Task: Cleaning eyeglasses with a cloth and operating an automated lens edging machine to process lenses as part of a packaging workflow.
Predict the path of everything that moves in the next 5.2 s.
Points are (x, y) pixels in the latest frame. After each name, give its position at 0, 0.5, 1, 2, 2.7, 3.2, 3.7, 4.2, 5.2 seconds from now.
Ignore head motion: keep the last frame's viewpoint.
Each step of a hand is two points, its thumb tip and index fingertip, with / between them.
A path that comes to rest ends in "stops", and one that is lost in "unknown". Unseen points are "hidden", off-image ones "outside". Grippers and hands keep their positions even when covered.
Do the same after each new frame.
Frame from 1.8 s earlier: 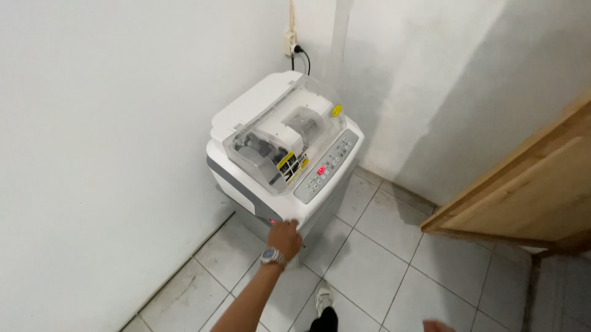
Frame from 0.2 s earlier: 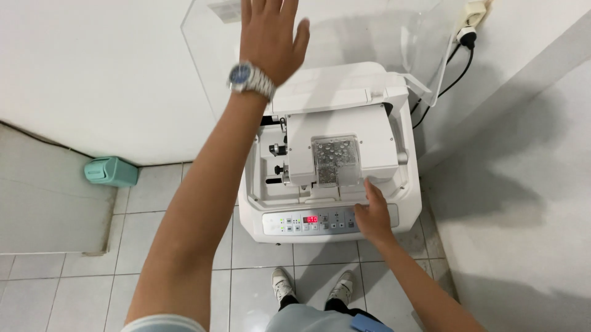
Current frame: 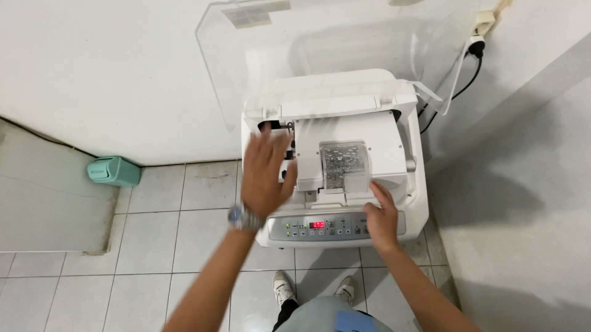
small clear splash cover: (345, 167) (351, 134) stops
eyeglass lens with attached block: hidden (342, 170) (347, 172) (377, 227) (349, 269) (306, 305) outside (301, 290) (349, 263)
left hand: (294, 159)/(292, 137) (269, 299)/(266, 290) (258, 302)/(256, 295) (330, 251)/(332, 238) (336, 275)/(339, 261) (295, 307)/(292, 303) outside (291, 289)/(288, 286) (360, 272)/(350, 272)
right hand: (367, 205)/(372, 182) (370, 163)/(375, 143) (345, 175)/(347, 180) (385, 229)/(383, 220) (353, 273)/(361, 264) (325, 297)/(334, 287) (315, 315)/(321, 295) (317, 291)/(320, 275) (363, 266)/(355, 258)

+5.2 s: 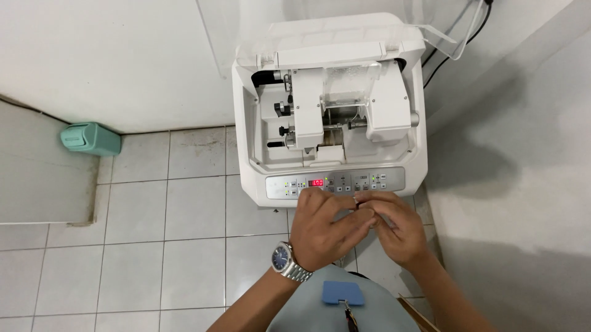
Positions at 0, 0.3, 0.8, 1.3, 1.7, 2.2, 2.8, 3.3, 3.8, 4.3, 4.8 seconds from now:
eyeglass lens with attached block: (361, 207) (361, 204) (352, 163) (343, 132) stops
left hand: (372, 214)/(362, 215) (346, 207)/(346, 203) (282, 161)/(277, 165) stops
right hand: (371, 213)/(363, 205) (364, 212)/(363, 201) (350, 165)/(358, 154) (340, 133)/(351, 131) (341, 131)/(353, 129) (340, 132)/(353, 128) (340, 133)/(347, 127) stops

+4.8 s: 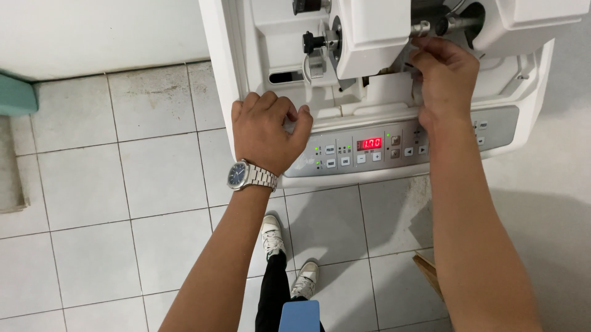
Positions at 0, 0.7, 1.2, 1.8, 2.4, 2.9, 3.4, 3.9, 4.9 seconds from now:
right hand: (413, 55)/(414, 41) (416, 54)/(431, 46) (411, 53)/(423, 45) (414, 50)/(434, 45) (415, 54)/(422, 36) (413, 51)/(425, 42) (416, 51)/(425, 39) (422, 51)/(425, 36) (412, 48)/(433, 46)

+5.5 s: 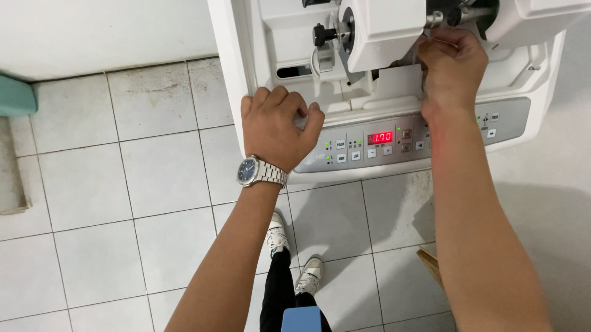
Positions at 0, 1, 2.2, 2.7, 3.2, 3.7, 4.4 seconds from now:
right hand: (420, 45)/(435, 34) (419, 44)/(424, 31) (419, 46)/(437, 41) (423, 42)/(442, 37) (423, 39)/(441, 35) (423, 43)/(442, 34) (416, 40)/(421, 27)

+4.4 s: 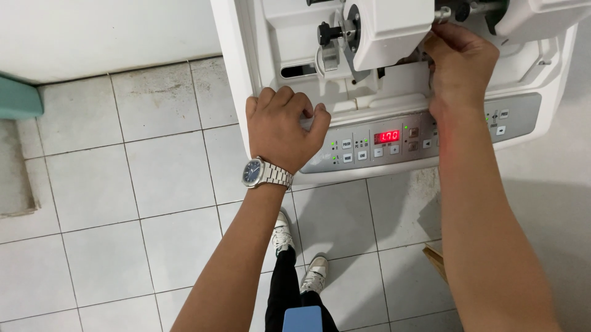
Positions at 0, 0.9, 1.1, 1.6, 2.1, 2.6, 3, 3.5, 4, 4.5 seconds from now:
eyeglass lens with attached block: (428, 41) outside (469, 56) outside hidden hidden hidden hidden hidden hidden
left hand: (319, 106)/(308, 121) (400, 170)/(418, 143) (410, 168)/(420, 131) outside/(584, 69) unknown
right hand: (421, 38)/(426, 25) outside (482, 71)/(468, 52) outside unknown

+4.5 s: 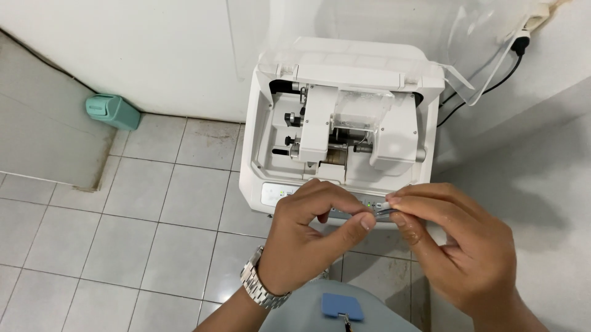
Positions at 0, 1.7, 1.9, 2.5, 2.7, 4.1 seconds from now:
eyeglass lens with attached block: (385, 210) (6, 242) outside outside outside outside
left hand: (370, 219)/(367, 218) (4, 240)/(11, 242) outside outside outside outside

